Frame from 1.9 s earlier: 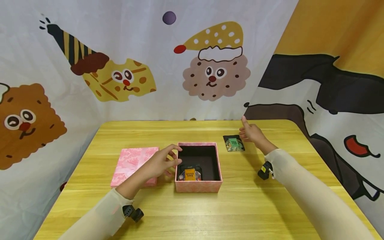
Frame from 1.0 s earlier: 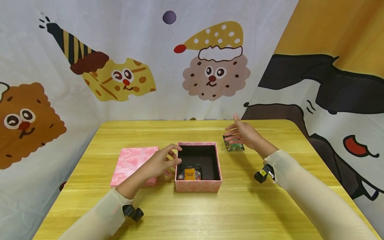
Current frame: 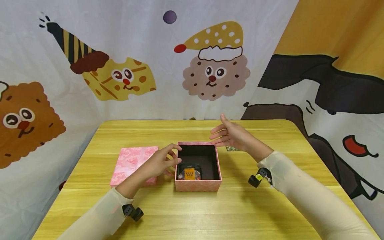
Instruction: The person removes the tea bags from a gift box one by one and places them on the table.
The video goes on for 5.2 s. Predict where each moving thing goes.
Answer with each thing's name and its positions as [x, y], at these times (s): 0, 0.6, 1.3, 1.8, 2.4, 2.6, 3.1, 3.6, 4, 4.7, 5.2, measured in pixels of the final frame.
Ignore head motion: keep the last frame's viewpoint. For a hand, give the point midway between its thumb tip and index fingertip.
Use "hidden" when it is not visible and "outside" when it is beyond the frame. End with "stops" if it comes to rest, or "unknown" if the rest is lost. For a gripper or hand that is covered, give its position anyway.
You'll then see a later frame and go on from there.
tea bag with orange label: [190, 174] [190, 174] [190, 174] [190, 174] [190, 174] [190, 174] [188, 170] [189, 169] [190, 163] [213, 145] [232, 145]
right hand: [217, 123] [207, 130] [194, 139] [186, 147] [185, 156] [186, 161] [184, 169] [183, 163] [188, 157] [214, 138] [235, 136]

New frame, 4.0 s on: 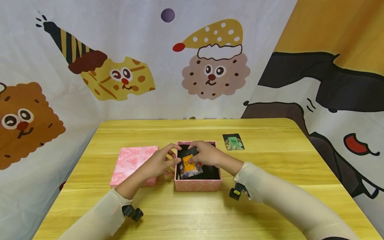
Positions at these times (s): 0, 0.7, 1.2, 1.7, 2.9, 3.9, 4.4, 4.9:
tea bag with orange label: [190, 163] [212, 145] [232, 145] [238, 152] [239, 163] stops
right hand: [188, 157] [214, 137] [235, 135] [244, 142] [244, 149] [253, 144] [252, 141] [246, 139]

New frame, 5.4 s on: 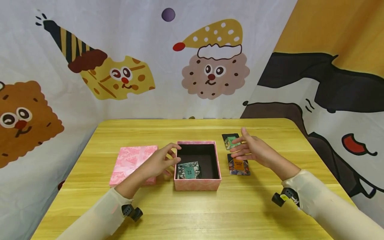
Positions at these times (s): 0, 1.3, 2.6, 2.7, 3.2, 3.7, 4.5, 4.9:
right hand: [238, 136] [210, 136] [184, 148] [184, 148] [183, 159] [183, 163] [185, 165] [190, 158]

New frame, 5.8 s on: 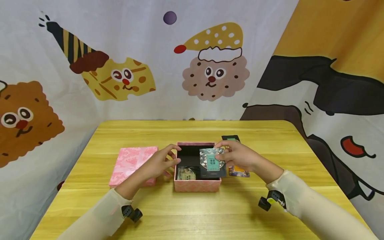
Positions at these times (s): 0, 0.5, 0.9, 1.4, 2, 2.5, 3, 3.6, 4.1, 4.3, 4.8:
tea bag with teal label: [212, 163] [224, 165] [230, 169] [240, 174] [243, 184] [244, 190] [245, 194] stops
right hand: [215, 153] [227, 157] [234, 160] [243, 164] [246, 174] [246, 179] [247, 182] [252, 173] [255, 167] [255, 167] [253, 164]

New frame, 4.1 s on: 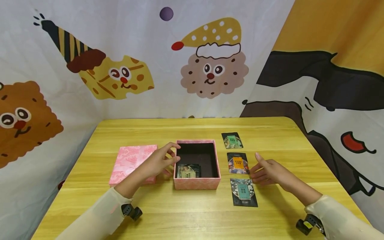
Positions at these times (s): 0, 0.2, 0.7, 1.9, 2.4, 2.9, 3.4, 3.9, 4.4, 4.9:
right hand: [255, 165] [255, 164] [252, 161] [229, 144] [212, 142] [199, 144] [191, 146] [187, 148] [184, 152] [184, 163]

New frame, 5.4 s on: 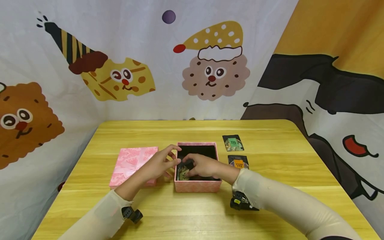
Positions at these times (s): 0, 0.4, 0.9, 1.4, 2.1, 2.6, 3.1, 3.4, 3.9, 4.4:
tea bag with beige label: [185, 172] [186, 169] [191, 161] [201, 151] [229, 137] [246, 137] [256, 139] [257, 140] stops
right hand: [185, 169] [187, 166] [192, 154] [204, 143] [233, 131] [250, 130] [261, 133] [264, 133] stops

